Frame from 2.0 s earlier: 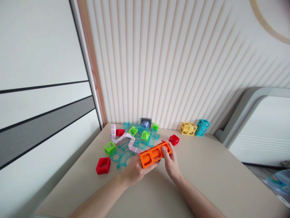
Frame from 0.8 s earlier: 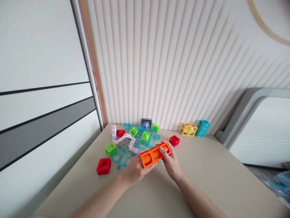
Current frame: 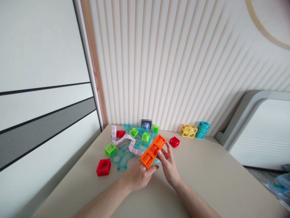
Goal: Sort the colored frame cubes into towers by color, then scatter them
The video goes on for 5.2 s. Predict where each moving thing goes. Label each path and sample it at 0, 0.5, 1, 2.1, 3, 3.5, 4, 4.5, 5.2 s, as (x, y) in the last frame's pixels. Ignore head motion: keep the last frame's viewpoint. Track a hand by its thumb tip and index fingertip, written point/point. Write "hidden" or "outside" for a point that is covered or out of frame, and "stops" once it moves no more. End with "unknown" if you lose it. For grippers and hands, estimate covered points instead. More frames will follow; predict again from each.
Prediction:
orange frame cube tower: (153, 151) (166, 146) (155, 156) (156, 154) (153, 153) (163, 145) (212, 141) (210, 140) (210, 138)
left hand: (151, 170)/(159, 167) (150, 164)/(154, 156) (153, 164)/(154, 152) (146, 158)/(149, 151) (145, 156)/(149, 154) (146, 158)/(149, 148) (150, 165)/(156, 167) (151, 167)/(157, 169) (154, 172)/(158, 177)
right hand: (160, 149)/(163, 140) (172, 143)/(170, 140) (162, 153)/(158, 145) (154, 161)/(156, 148) (152, 162)/(154, 150) (160, 151)/(164, 142) (208, 140)/(215, 140) (204, 140)/(217, 139) (161, 151)/(157, 145)

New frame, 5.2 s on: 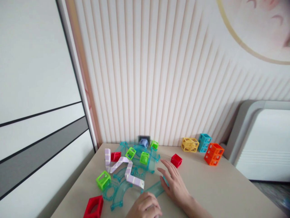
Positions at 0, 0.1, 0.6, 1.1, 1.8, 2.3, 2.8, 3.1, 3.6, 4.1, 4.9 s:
green frame cube: (145, 157) (145, 157) (145, 157) (145, 157) (149, 161) (137, 182) (143, 190) (147, 195) (146, 185) (147, 190) (147, 189)
green frame cube: (130, 153) (130, 153) (130, 153) (130, 153) (130, 153) (130, 153) (131, 154) (135, 149) (158, 158) (161, 175) (159, 175)
left hand: (156, 209)/(161, 216) (158, 212)/outside outside outside (150, 203)/(151, 183) (139, 191)/(135, 171) unknown
right hand: (163, 176)/(157, 169) (164, 176)/(158, 171) (165, 178)/(160, 174) (146, 161)/(146, 153) (149, 167)/(151, 168) (148, 194)/(146, 174) (133, 158)/(129, 149) (135, 153)/(136, 146) (157, 156)/(156, 157) (162, 171)/(160, 173) (160, 174)/(157, 174)

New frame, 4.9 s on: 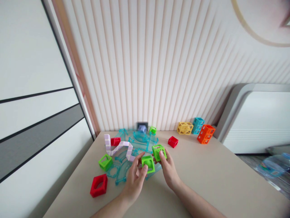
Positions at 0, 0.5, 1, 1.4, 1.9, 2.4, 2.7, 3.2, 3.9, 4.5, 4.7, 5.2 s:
green frame cube: (148, 164) (152, 171) (151, 167) (145, 161) (140, 162) (141, 158) (137, 156) (143, 154) (144, 158) (150, 161) (149, 161) (146, 159)
green frame cube: (159, 153) (160, 152) (160, 153) (159, 153) (152, 163) (150, 166) (148, 160) (148, 165) (145, 173) (148, 178) (148, 178) (147, 174)
green frame cube: (153, 130) (153, 130) (153, 130) (153, 130) (153, 130) (153, 130) (153, 130) (153, 130) (153, 130) (153, 130) (151, 129) (155, 124)
left hand: (146, 163)/(145, 151) (150, 170)/(148, 155) (148, 167)/(146, 154) (142, 159)/(143, 153) (133, 154)/(139, 159) (143, 161)/(145, 149) (142, 160)/(134, 146) (143, 160)/(144, 149) (142, 160)/(147, 155) (147, 166)/(148, 158) (145, 166)/(149, 159) (144, 162)/(147, 155)
right hand: (160, 151)/(156, 152) (158, 151)/(157, 150) (159, 152)/(157, 150) (158, 152)/(156, 148) (154, 166)/(149, 164) (154, 167)/(148, 162) (154, 167)/(151, 150) (152, 162)/(150, 148) (149, 162)/(150, 151) (150, 129)/(154, 129) (150, 129)/(153, 129) (154, 128)/(154, 122)

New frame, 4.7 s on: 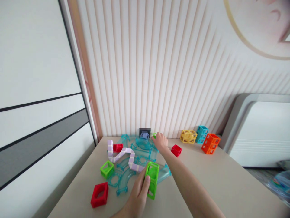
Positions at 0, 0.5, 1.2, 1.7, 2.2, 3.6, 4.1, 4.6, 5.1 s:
green frame cube: (153, 171) (149, 168) (147, 164) (147, 164) (144, 168) hidden hidden (143, 166) (143, 165)
green frame cube: (151, 190) (150, 185) (149, 180) (149, 181) (146, 186) hidden hidden hidden hidden
green frame cube: (155, 136) (158, 132) (163, 162) (161, 165) (158, 169) hidden hidden (154, 168) (154, 164)
green frame cube: (107, 170) (107, 170) (107, 170) (107, 170) (107, 170) hidden hidden (95, 156) (168, 151)
left hand: (149, 176)/(152, 168) (148, 171)/(150, 164) (147, 168)/(147, 160) (146, 169)/(147, 161) (150, 173)/(143, 160) unknown
right hand: (153, 137)/(156, 137) (157, 135)/(157, 129) (163, 165)/(160, 156) (159, 168)/(155, 161) (156, 174)/(152, 166) (98, 175)/(101, 174) (102, 168)/(104, 167) (101, 157)/(102, 154) (167, 150)/(172, 152)

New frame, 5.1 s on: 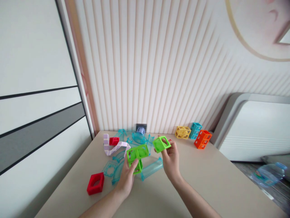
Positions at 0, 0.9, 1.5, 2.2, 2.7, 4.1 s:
green frame cube: (148, 155) (146, 149) (144, 148) (144, 148) (146, 149) (148, 147)
green frame cube: (161, 144) (159, 159) (153, 158) (152, 160) (151, 161) (153, 158)
right hand: (160, 143)/(165, 145) (156, 158)/(155, 157) (154, 161)/(150, 159) (153, 159)/(149, 154) (155, 159)/(152, 151) (160, 158)/(157, 150)

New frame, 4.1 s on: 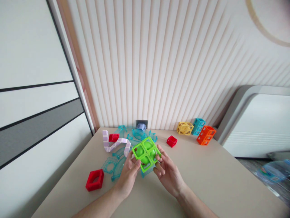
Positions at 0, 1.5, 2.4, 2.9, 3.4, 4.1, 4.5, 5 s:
green frame cube: (139, 151) (135, 155) (136, 155) (141, 151) (139, 148) (141, 154) (142, 157) (142, 158)
green frame cube: (145, 163) hidden (138, 172) (139, 166) (142, 161) (139, 168) (142, 173) (142, 175)
green frame cube: (149, 144) (147, 155) (148, 156) (152, 154) (149, 144) (152, 154) (154, 157) (155, 160)
green frame cube: (154, 155) (146, 169) (147, 171) (150, 169) (153, 156) (151, 169) (153, 172) (153, 177)
left hand: (141, 158)/(141, 148) (145, 161)/(138, 144) (144, 161)/(140, 148) (140, 157)/(138, 147) (134, 153)/(132, 144) (140, 159)/(136, 144) (145, 162)/(138, 144) (144, 164)/(138, 146)
right hand: (161, 155)/(158, 147) (151, 163)/(148, 155) (152, 164)/(151, 150) (157, 159)/(157, 144) (156, 161)/(154, 147) (152, 166)/(149, 151) (153, 162)/(151, 154) (154, 164)/(153, 162)

